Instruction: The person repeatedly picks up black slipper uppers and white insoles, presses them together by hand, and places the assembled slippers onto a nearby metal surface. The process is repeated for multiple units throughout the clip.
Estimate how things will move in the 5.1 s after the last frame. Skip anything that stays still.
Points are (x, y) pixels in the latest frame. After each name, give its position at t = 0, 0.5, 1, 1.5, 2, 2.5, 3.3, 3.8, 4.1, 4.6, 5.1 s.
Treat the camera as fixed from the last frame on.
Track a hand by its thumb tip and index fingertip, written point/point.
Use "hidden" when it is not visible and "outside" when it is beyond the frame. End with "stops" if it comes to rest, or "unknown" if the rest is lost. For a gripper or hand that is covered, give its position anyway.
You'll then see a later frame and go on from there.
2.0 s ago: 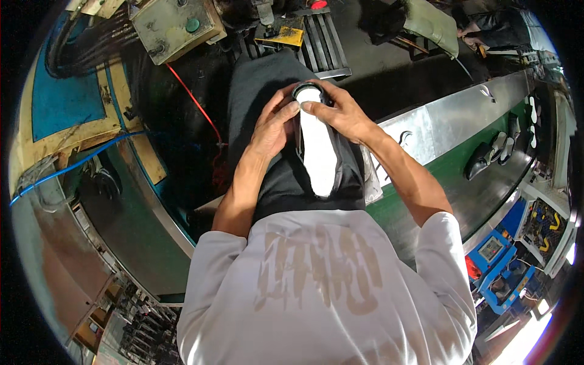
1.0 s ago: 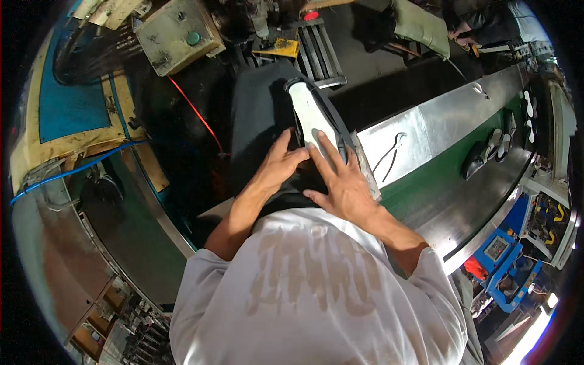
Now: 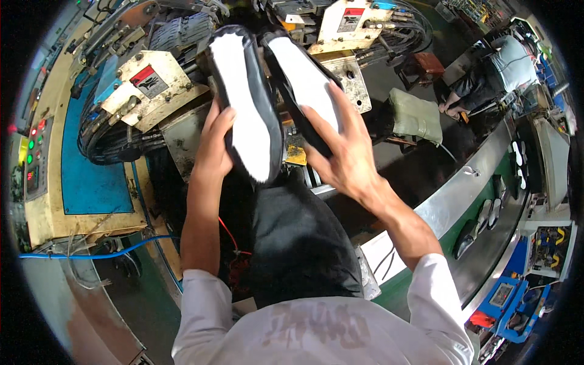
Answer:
black slipper with white insole: (306, 89) (262, 74) (258, 56) hidden hidden hidden hidden hidden hidden hidden hidden
black slipper with white insole: (245, 105) (205, 221) (236, 229) (243, 188) (237, 187) (274, 253) (222, 296) (171, 299) (147, 290) (147, 303) (147, 303)
left hand: (231, 107)/(240, 87) (191, 220)/(226, 207) (225, 230)/(249, 226) (239, 202)/(252, 197) (235, 195)/(246, 186) (269, 232)/(257, 199) (269, 273)/(228, 250) (182, 290)/(160, 288) (172, 310)/(154, 294) (177, 282)/(171, 277) (279, 254)/(283, 245)
right hand: (313, 148)/(307, 107) (255, 122)/(254, 86) (250, 104)/(247, 70) (236, 60)/(237, 35) (238, 57)/(240, 31) (297, 219)/(293, 196) (244, 248)/(248, 214) (294, 214)/(294, 204) (339, 202)/(338, 197) (387, 230)/(385, 225) (430, 280)/(434, 281)

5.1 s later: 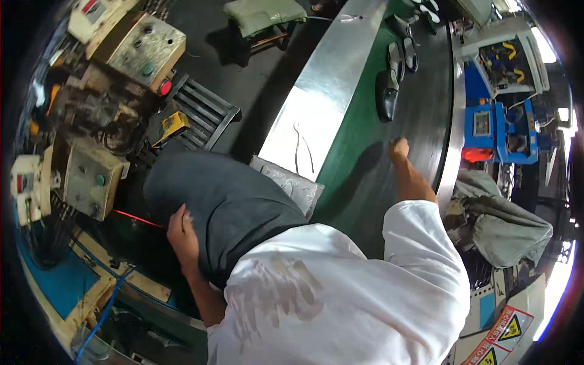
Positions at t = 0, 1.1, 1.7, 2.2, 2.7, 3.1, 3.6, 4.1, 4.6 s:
black slipper with white insole: (387, 96) (378, 160) (185, 178) (187, 225) (188, 229) (187, 233) (145, 216) (182, 233) (191, 227)
left hand: (184, 217)/(183, 206) (215, 185)/(218, 176) (184, 176)/(171, 163) (191, 217)/(169, 202) (165, 210)/(161, 200) (156, 210)/(157, 203) (154, 243)/(125, 227) (162, 216)/(157, 198) (175, 212)/(173, 191)
right hand: (390, 141)/(397, 140) (373, 166)/(388, 163) (206, 176)/(209, 162) (224, 208)/(225, 186) (233, 210)/(223, 191) (223, 236)/(212, 193) (195, 178)/(136, 192) (218, 237)/(199, 199) (186, 212)/(166, 192)

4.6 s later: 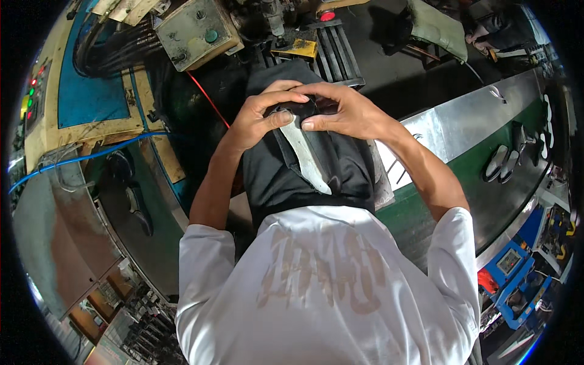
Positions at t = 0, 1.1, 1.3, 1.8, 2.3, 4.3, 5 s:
black slipper with white insole: hidden hidden hidden hidden hidden (215, 139) (248, 122)
black slipper with white insole: (306, 146) (327, 140) (325, 140) (327, 138) (326, 120) outside outside
left hand: (293, 120)/(304, 101) (312, 105)/(315, 90) (313, 105)/(315, 94) (321, 159)/(301, 127) (302, 90)/(287, 74) (200, 143)/(229, 133) (234, 135)/(249, 129)
right hand: (306, 129)/(295, 95) (323, 107)/(319, 90) (319, 107)/(317, 92) (342, 157)/(347, 140) (329, 172)/(322, 139) outside outside

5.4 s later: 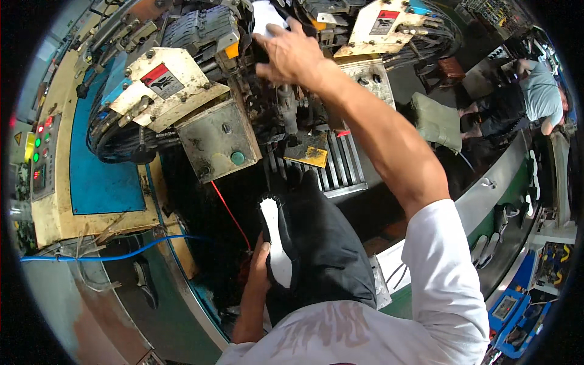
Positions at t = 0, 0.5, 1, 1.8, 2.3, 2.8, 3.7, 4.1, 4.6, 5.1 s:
black slipper with white insole: (277, 243) (257, 220) (236, 254) (201, 307) (146, 276) hidden hidden hidden hidden hidden
black slipper with white insole: (478, 250) (478, 250) (478, 250) (478, 250) (478, 250) (478, 250) (463, 269) (439, 296) (365, 278) (332, 301)
left hand: (267, 244)/(270, 230) (252, 229)/(259, 220) (263, 238)/(255, 199) (223, 278)/(206, 264) (168, 289)/(157, 274) (167, 271)/(169, 264) (275, 237)/(282, 233) (351, 253)/(358, 247) (352, 245)/(355, 219) (307, 260)/(308, 249)
right hand: (257, 69)/(255, 37) (257, 49)/(257, 19) (280, 148)/(279, 121) (257, 254)/(257, 236) (366, 215)/(363, 208) (416, 274)/(416, 271) (438, 277)/(444, 279) (423, 285)/(429, 286) (357, 274)/(364, 246) (337, 270)/(340, 247)

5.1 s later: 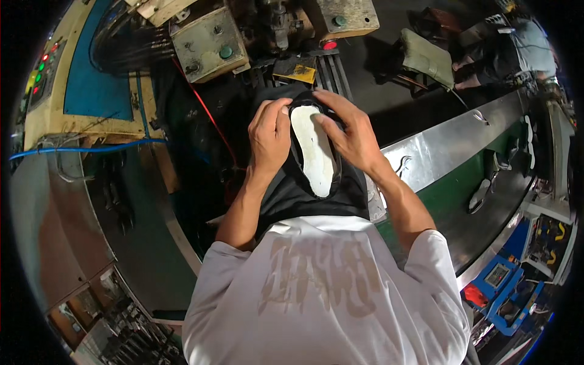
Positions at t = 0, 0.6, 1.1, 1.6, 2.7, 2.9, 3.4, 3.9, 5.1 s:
black slipper with white insole: (314, 149) (314, 148) (311, 110) (320, 141) (330, 139) (327, 139) (330, 143) (330, 146) (330, 130)
left hand: (286, 111)/(287, 97) (285, 109)/(286, 103) (299, 144)/(286, 89) (298, 125)/(302, 95) (315, 125)/(326, 110) (315, 123)/(326, 109) (323, 113)/(330, 104) (309, 112)/(315, 103) (322, 159)/(313, 142)
right hand: (319, 121)/(320, 95) (315, 145)/(327, 110) (354, 127)/(343, 86) (315, 174)/(326, 130) (325, 136)/(313, 101) (318, 133)/(311, 102) (323, 122)/(319, 105) (323, 123)/(319, 106) (332, 187)/(333, 144)

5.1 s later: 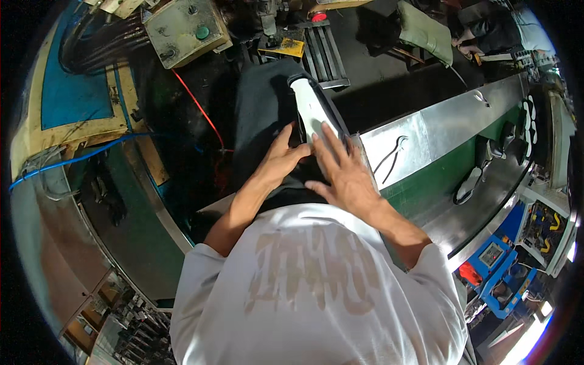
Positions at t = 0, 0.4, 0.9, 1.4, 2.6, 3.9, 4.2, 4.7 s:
black slipper with white insole: outside outside outside (191, 101) (241, 65) (190, 131) (120, 183) (114, 183)
black slipper with white insole: (316, 123) (338, 95) outside outside hidden hidden hidden hidden
left hand: (311, 144)/(301, 124) (270, 61)/(275, 62) outside (168, 109)/(205, 94) (226, 66)/(238, 56) (200, 138)/(170, 129) (142, 181)/(120, 182) (140, 192)/(128, 186)
right hand: (322, 175)/(323, 130) (341, 145)/(342, 109) outside outside outside (261, 111)/(258, 106) (346, 94)/(343, 92) (370, 104)/(366, 104)

